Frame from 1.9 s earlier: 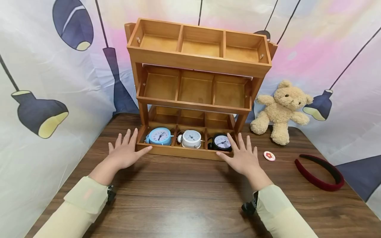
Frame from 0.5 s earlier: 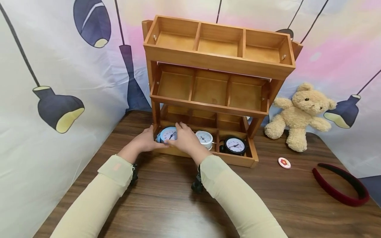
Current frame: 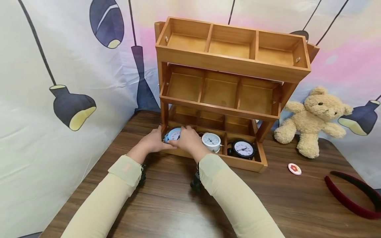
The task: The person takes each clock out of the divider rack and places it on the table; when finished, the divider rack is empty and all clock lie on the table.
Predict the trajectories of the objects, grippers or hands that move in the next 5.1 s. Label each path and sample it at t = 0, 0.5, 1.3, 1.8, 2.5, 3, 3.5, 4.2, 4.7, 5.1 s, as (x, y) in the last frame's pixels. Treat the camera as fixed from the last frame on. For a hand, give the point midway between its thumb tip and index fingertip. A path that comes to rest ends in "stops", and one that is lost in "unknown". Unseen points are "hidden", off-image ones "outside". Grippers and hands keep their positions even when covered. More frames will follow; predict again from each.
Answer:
light blue alarm clock: (174, 136) (173, 136) (173, 136) (174, 136) (176, 134) (178, 132) (180, 135) (181, 157) (172, 169) (169, 173)
right hand: (170, 134) (168, 135) (169, 138) (169, 138) (171, 134) (172, 129) (176, 130) (176, 152) (167, 165) (163, 170)

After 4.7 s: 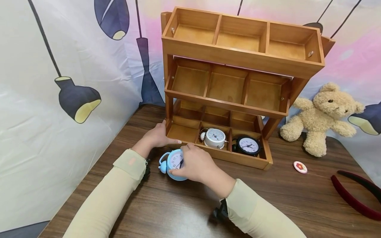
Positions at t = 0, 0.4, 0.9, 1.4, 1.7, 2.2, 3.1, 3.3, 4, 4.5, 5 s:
right hand: (171, 160) (168, 165) (167, 166) (167, 166) (165, 161) (184, 140) (208, 134) (208, 134) (207, 136) (208, 135) (209, 130)

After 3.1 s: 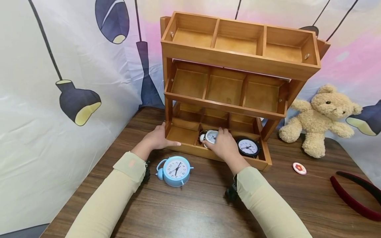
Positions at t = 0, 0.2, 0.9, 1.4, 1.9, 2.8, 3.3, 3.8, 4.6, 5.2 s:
white alarm clock: (213, 139) (212, 139) (212, 138) (212, 137) (214, 135) (218, 146) (219, 161) (220, 172) (221, 175) (221, 175)
right hand: (207, 135) (207, 136) (207, 137) (207, 136) (209, 131) (211, 143) (213, 157) (214, 169) (213, 172) (213, 169)

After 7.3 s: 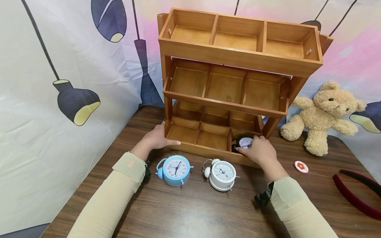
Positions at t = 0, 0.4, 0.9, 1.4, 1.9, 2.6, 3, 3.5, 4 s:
black alarm clock: (246, 144) (247, 143) (249, 141) (252, 141) (259, 153) (269, 176) (269, 182) (270, 185) (271, 188)
right hand: (242, 145) (244, 142) (245, 138) (249, 137) (255, 150) (264, 174) (266, 180) (267, 183) (268, 185)

